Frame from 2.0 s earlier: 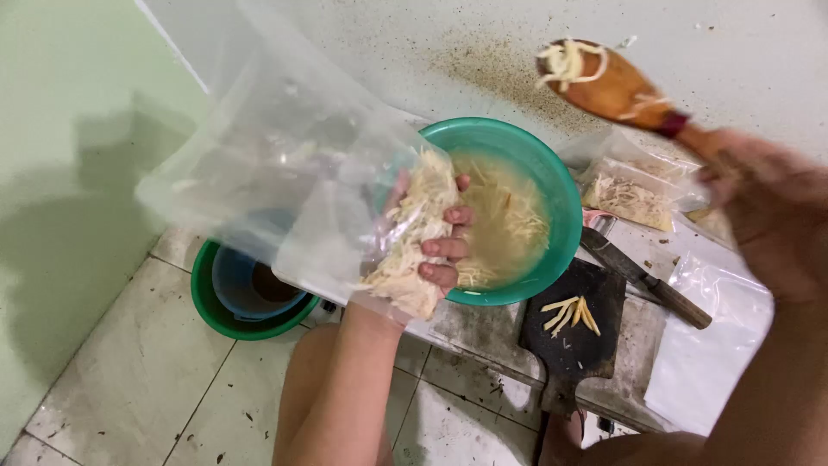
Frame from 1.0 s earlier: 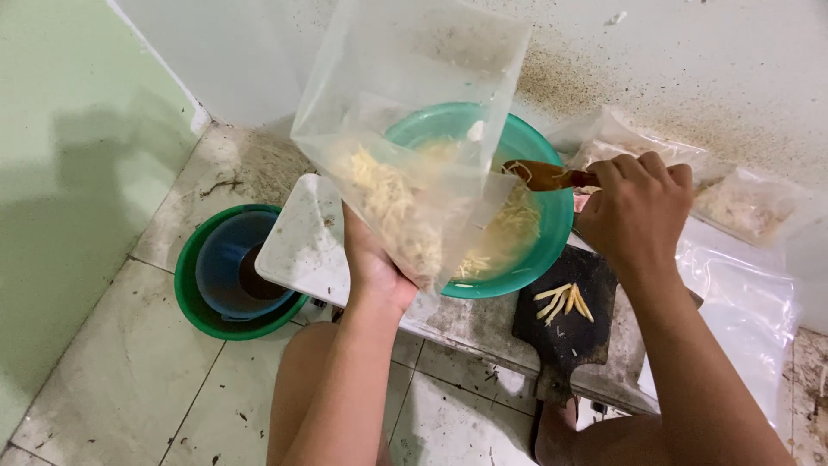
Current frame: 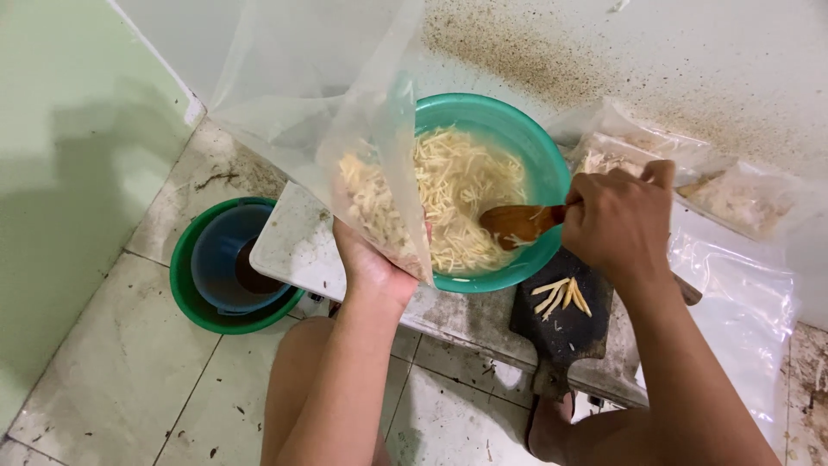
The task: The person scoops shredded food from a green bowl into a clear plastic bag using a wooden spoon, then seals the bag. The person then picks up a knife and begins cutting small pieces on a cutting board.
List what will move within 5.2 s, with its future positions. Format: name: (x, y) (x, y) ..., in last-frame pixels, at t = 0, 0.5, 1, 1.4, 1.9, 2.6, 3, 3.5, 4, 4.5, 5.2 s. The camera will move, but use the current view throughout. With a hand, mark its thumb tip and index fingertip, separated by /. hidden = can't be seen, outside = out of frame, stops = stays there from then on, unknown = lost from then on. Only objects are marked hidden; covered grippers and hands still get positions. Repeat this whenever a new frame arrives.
clear plastic bag with shredded food: (343, 129) (338, 131) (337, 131) (340, 130) (344, 130) (341, 131) (344, 132) (345, 132) (345, 133) (358, 132) (473, 158)
wooden spoon: (537, 219) (506, 225) (513, 220) (511, 230) (499, 233) (519, 232) (514, 232) (514, 236) (524, 226) (518, 230) hidden
left hand: (363, 169)/(422, 173) (360, 170)/(418, 171) (360, 171)/(414, 170) (358, 173)/(412, 171) (356, 171)/(408, 169) (352, 174)/(401, 169) (352, 174)/(398, 168) (349, 176)/(394, 167) (347, 177)/(389, 167) (347, 181)/(387, 169) (343, 166)/(367, 156)
right hand: (580, 206)/(578, 207) (561, 221)/(544, 216) (558, 209)/(545, 206) (558, 223)/(544, 218) (545, 225)/(530, 225) (566, 220)/(556, 229) (560, 217)/(550, 221) (561, 226)/(546, 228) (575, 217)/(558, 216) (570, 212)/(556, 215) (566, 213)/(578, 208)

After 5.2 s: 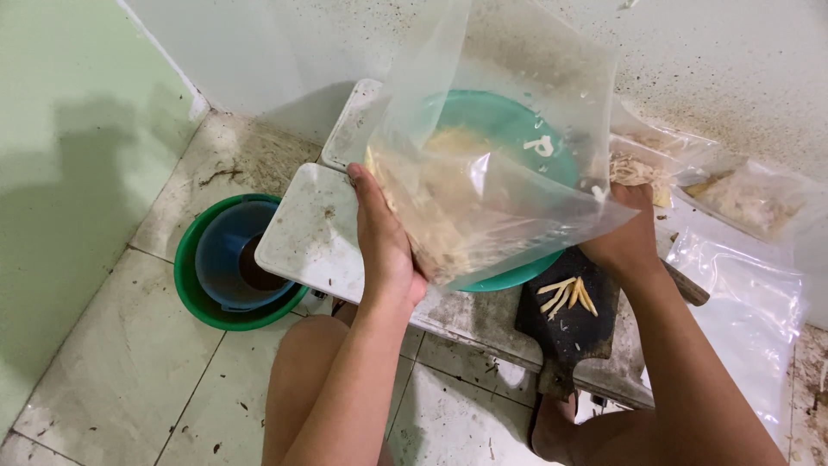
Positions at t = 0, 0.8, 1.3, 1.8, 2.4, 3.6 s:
clear plastic bag with shredded food: (479, 155) (468, 150) (446, 150) (435, 147) (429, 147) (413, 146)
wooden spoon: hidden hidden (550, 207) (564, 191) (558, 202) (584, 202)
left hand: (348, 163)/(372, 153) (337, 166)/(365, 147) (328, 164)/(353, 152) (285, 212)/(335, 157) (298, 198)/(337, 155) (290, 187)/(330, 154)
right hand: (571, 212)/(583, 207) (588, 211)/(591, 212) (599, 208)/(573, 209) (624, 202)/(597, 195) (618, 209)/(590, 199) (646, 212)/(622, 214)

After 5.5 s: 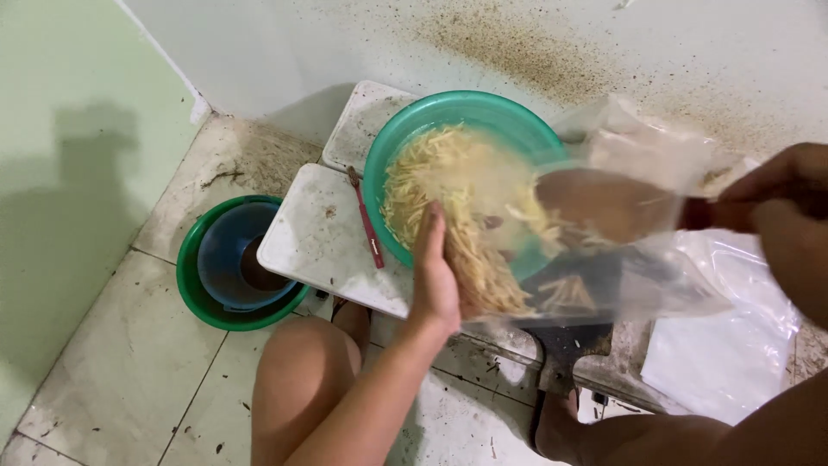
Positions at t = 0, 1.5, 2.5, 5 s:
clear plastic bag with shredded food: (569, 233) (573, 204) (577, 203) (568, 211)
wooden spoon: (653, 210) (630, 211) (638, 186) hidden
left hand: (435, 206)/(470, 195) (436, 213)/(444, 197) (427, 219)/(447, 205) (428, 202)/(466, 192)
right hand: (760, 199)/(740, 200) (765, 201)/(765, 175) (779, 147)/(747, 150) unknown

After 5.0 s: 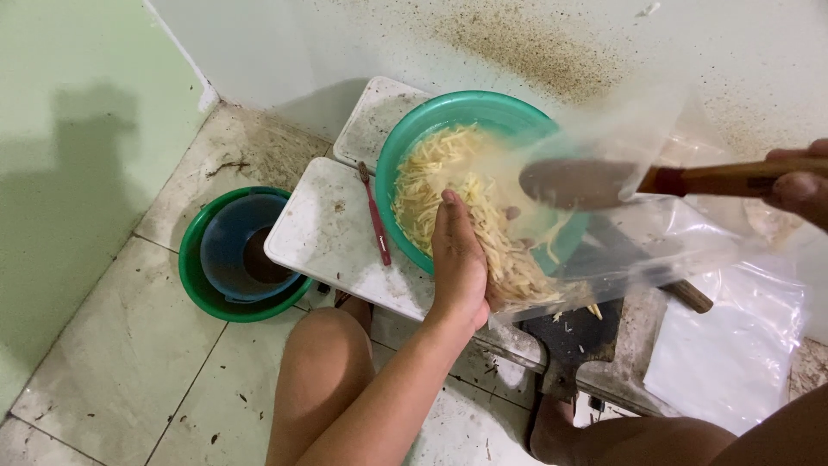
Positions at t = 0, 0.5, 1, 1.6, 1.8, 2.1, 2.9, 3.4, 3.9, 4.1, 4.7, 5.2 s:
clear plastic bag with shredded food: (589, 214) (577, 200) (581, 201) (573, 190) (566, 177) (524, 124) (348, 123) (340, 139) (438, 130) (430, 133) (425, 142) (426, 145)
wooden spoon: hidden hidden (641, 188) (644, 182) (638, 183) (630, 171) (606, 138) (585, 155) (575, 165) (559, 189) (526, 235) (549, 234)
left hand: (448, 199)/(484, 191) (441, 201)/(460, 198) (438, 205)/(463, 215) (426, 203)/(455, 204) (414, 204)/(426, 193) (400, 185)/(390, 157) (377, 188)/(419, 156) (408, 167)/(481, 166) (341, 192)/(357, 165) (329, 185)/(326, 169) (327, 188)/(345, 166) (334, 197)/(364, 160)

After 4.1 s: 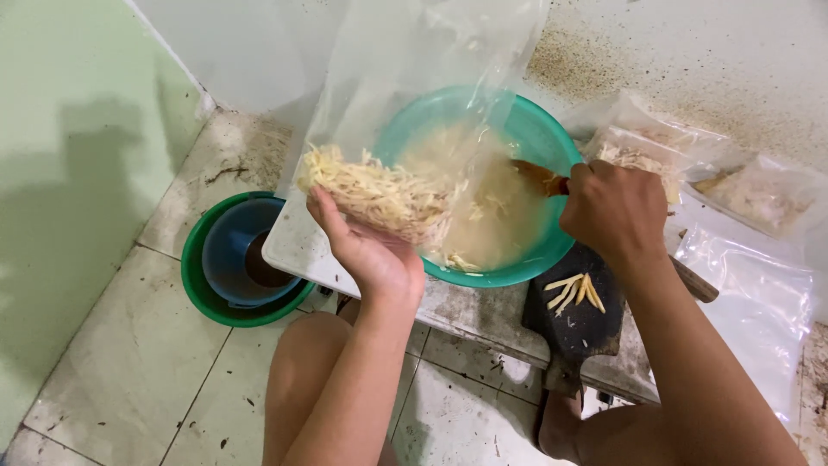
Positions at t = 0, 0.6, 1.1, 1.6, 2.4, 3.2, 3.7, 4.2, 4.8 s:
clear plastic bag with shredded food: (414, 129) (409, 139) (410, 142) (414, 141) (408, 141) (395, 140) (397, 142) (381, 137) (378, 140)
wooden spoon: (550, 183) (517, 230) (540, 228) (513, 230) (540, 194) (508, 229) (544, 207) (501, 232) (505, 233)
left hand: (311, 185)/(310, 169) (309, 188)/(330, 165) (317, 197)/(349, 159) (313, 180)/(339, 165) (314, 189)/(345, 161) (310, 183)/(336, 165) (316, 188)/(348, 159) (314, 183)/(341, 166) (313, 182)/(341, 164)
right hand: (576, 186)/(587, 187) (548, 223)/(561, 226) (584, 220)/(583, 209) (543, 221)/(553, 222) (578, 176)/(576, 190) (540, 218)/(547, 226) (586, 186)/(585, 195) (534, 219)/(544, 223) (538, 220)/(544, 228)

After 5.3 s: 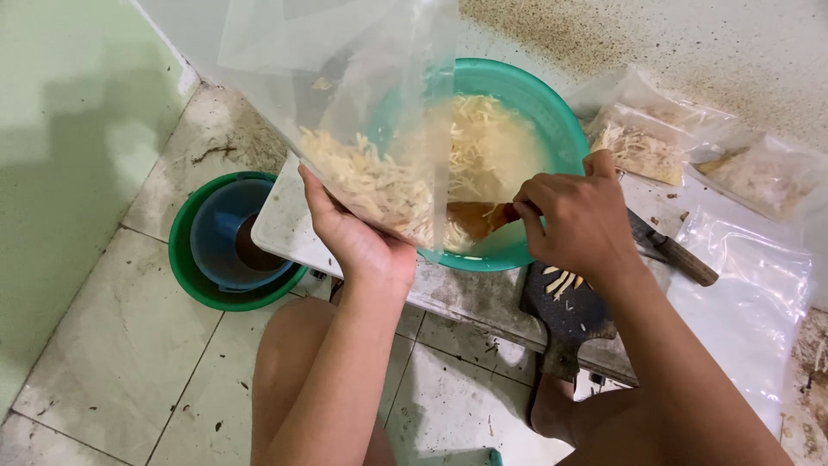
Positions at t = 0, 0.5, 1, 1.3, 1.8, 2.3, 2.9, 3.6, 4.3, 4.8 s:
clear plastic bag with shredded food: (362, 119) (358, 120) (357, 121) (362, 121) (357, 121) (354, 122) (360, 121) (364, 119) (382, 116) (411, 123)
wooden spoon: (492, 217) (501, 218) (512, 205) (495, 218) (503, 220) (522, 215) (505, 228) (508, 220) (503, 220) (512, 212)
right hand: (523, 202)/(532, 206) (538, 206)/(546, 213) (550, 193)/(554, 197) (526, 198)/(537, 207) (537, 208)/(545, 215) (556, 200)/(564, 204) (546, 197)/(555, 216) (542, 207)/(553, 217) (538, 199)/(549, 208) (545, 198)/(555, 202)

